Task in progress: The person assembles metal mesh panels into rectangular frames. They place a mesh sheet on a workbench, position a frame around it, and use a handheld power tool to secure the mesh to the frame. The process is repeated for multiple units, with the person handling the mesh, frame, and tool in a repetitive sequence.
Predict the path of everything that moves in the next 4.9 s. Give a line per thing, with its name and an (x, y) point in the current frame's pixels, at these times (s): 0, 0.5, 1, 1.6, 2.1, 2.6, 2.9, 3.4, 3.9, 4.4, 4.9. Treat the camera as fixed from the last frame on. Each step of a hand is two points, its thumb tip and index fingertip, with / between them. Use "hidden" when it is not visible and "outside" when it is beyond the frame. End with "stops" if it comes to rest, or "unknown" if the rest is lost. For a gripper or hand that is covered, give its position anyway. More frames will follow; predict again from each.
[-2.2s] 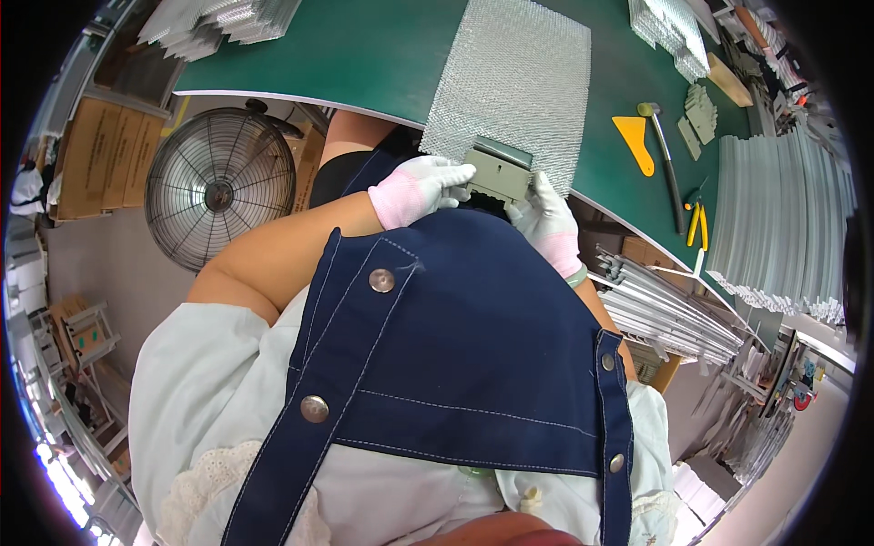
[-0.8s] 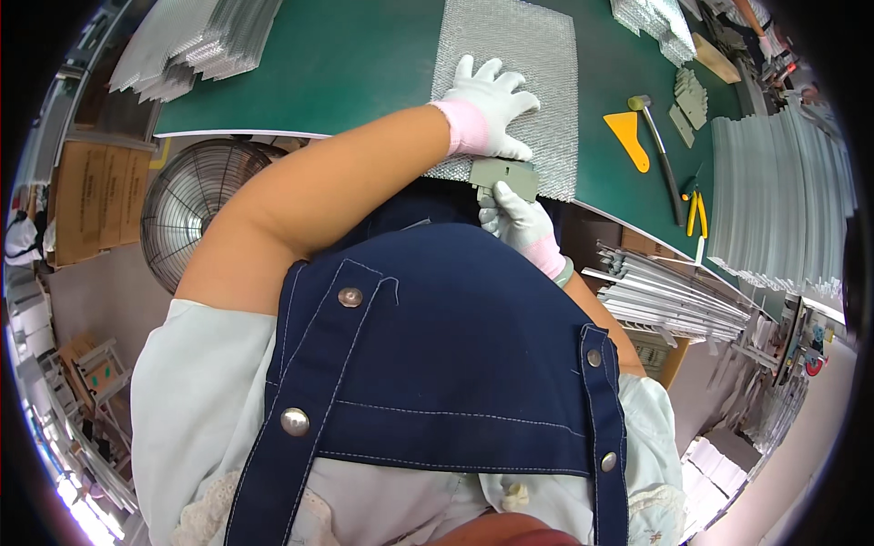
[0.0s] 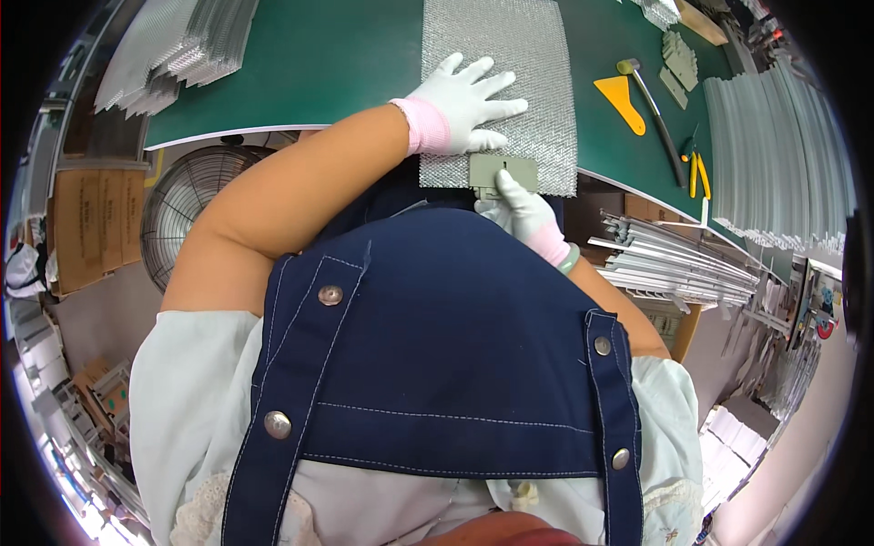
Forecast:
silver metal mesh sheet: (497, 87) (500, 75) (500, 56) stops
gray-green latch plate: (503, 173) (474, 174) stops
bendable aluminum frame strip: hidden hidden (544, 216) (535, 243) (474, 202) (481, 224) (492, 224) (503, 235) (509, 244) (504, 239) (492, 225)
left hand: (498, 138)/(521, 103) (482, 158)/(525, 110) (552, 199)/(588, 176) (216, 31)/(305, 15) (427, 61)/(415, 45) (411, 136)/(369, 158) (405, 143)/(408, 156) (398, 170)/(398, 178) (398, 183)/(402, 181) (395, 181)/(397, 182) (399, 167)/(405, 148)
right hand: (504, 168)/(485, 176) (515, 209)/(513, 209) (571, 230)/(585, 219) (730, 284)/(717, 255) (572, 149)/(585, 127) (547, 182)/(574, 161) (550, 176)/(555, 173) (548, 178)/(539, 179) (538, 189)/(533, 196) (534, 201)/(533, 202) (541, 186)/(535, 182)

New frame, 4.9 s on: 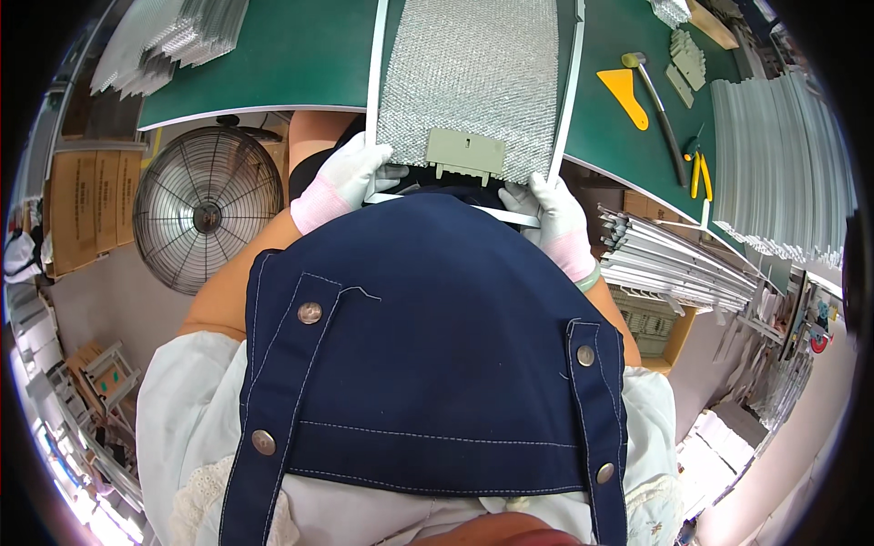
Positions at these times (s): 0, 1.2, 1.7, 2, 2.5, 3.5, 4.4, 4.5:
silver metal mesh sheet: (471, 75) (477, 97) (469, 105) (468, 104) (468, 109) (453, 94) (475, 21) outside
gray-green latch plate: (466, 153) (470, 158) (457, 163) (465, 165) (456, 166) (449, 186) (494, 188) (536, 178)
bendable aluminum frame strip: (485, 212) (461, 182) (455, 183) (462, 187) (455, 186) (455, 205) (500, 212) (538, 199)
left hand: (390, 149)/(398, 131) (405, 133)/(410, 127) (412, 121)/(423, 125) (414, 158)/(418, 140) (413, 141)/(425, 138) (394, 118)/(408, 123) outside outside
right hand: (538, 174)/(531, 169) (541, 154)/(533, 147) (527, 158)/(516, 147) (538, 155)/(533, 147) (528, 151)/(520, 143) (544, 154)/(526, 150) (595, 127)/(577, 99) (630, 118)/(610, 82)

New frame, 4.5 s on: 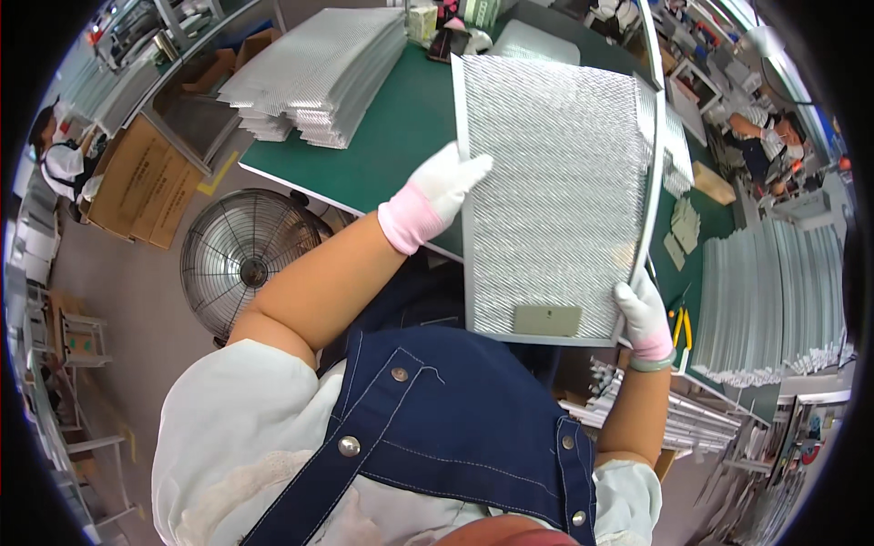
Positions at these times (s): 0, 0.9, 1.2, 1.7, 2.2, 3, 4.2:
silver metal mesh sheet: (552, 195) (583, 241) (542, 297) (534, 319) (534, 314) (539, 322) (550, 318)
gray-green latch plate: (548, 321) (612, 375) (612, 392) (627, 385) (625, 380) (620, 388) (624, 382)
bendable aluminum frame strip: (544, 340) (616, 390) (626, 399) (634, 402) (630, 398) (630, 402) (637, 393)
left hand: (486, 157)/(502, 143) (488, 177)/(511, 171) (417, 334)/(410, 332) (614, 305)/(609, 273) (617, 301)/(607, 264) (612, 310)/(604, 273) (637, 310)/(632, 287)
right hand: (618, 285)/(611, 256) (677, 329)/(667, 291) (645, 333)/(633, 316) (641, 319)/(651, 309) (643, 296)/(644, 295) (651, 326)/(645, 314) (660, 302)/(650, 305)

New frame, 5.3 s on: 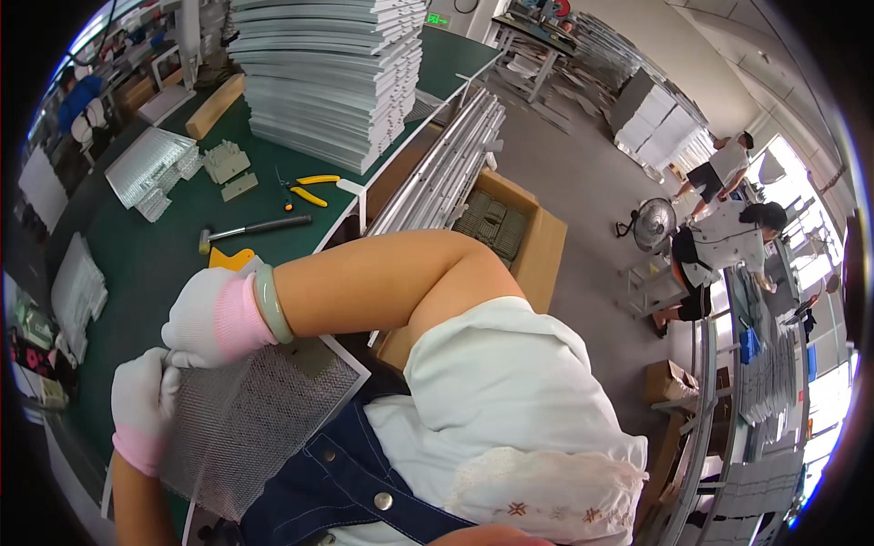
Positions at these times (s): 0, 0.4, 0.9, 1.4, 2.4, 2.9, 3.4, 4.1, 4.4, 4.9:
silver metal mesh sheet: (253, 416) (256, 424) (249, 421) (246, 419) (251, 428) (259, 404) (265, 375) (120, 299) (112, 310) (109, 334)
gray-green latch plate: hidden hidden (255, 295) (257, 284) hidden hidden (343, 261) (187, 392) (174, 399) (162, 401)
bendable aluminum frame strip: (344, 356) (348, 356) (346, 360) (344, 354) (359, 370) (301, 276) (396, 361) (196, 403) (181, 408) (169, 411)
left hand: (175, 369)/(165, 373) (169, 394)/(159, 396) (159, 412)/(152, 420) (150, 425)/(142, 425) (159, 439)/(149, 443) (144, 408)/(139, 414) (161, 432)/(144, 409) (75, 346)/(71, 324) (61, 338)/(64, 328) (53, 354)/(52, 326)
right hand: (188, 365)/(203, 339) (177, 391)/(188, 368) (178, 399)/(190, 372) (177, 391)/(188, 367) (169, 433)/(179, 405) (175, 396)/(191, 374) (204, 324)/(219, 314) (165, 256)/(165, 259) (165, 269)/(162, 260) (112, 212)/(98, 199)

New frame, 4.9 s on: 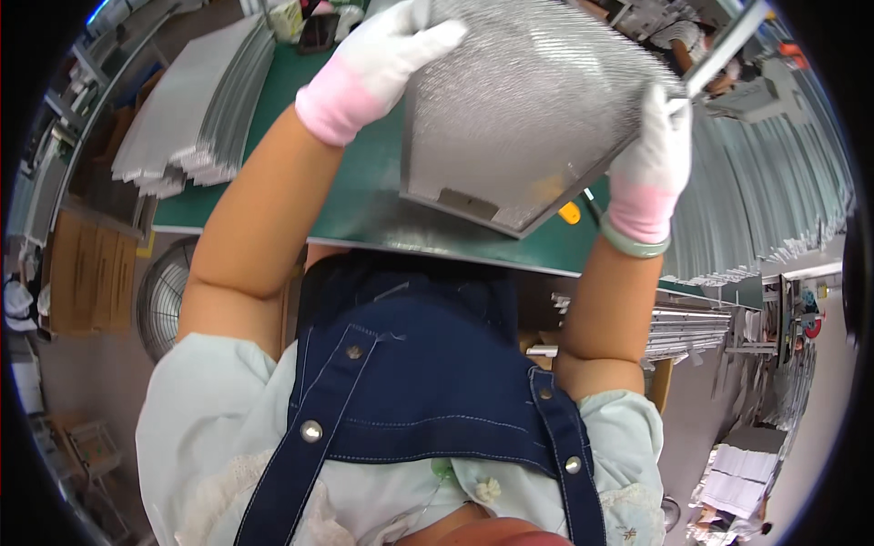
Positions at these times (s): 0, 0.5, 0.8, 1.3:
silver metal mesh sheet: (519, 116) (495, 314) (477, 342) (482, 336)
gray-green latch plate: (468, 205) (469, 218) stops
left hand: (466, 27)/(481, 16) (425, 224)/(440, 208) (423, 230)/(434, 213) (422, 227)/(433, 211)
right hand: (644, 103)/(646, 77) (515, 242)/(510, 222) (511, 243)/(503, 225) (514, 244)/(503, 229)

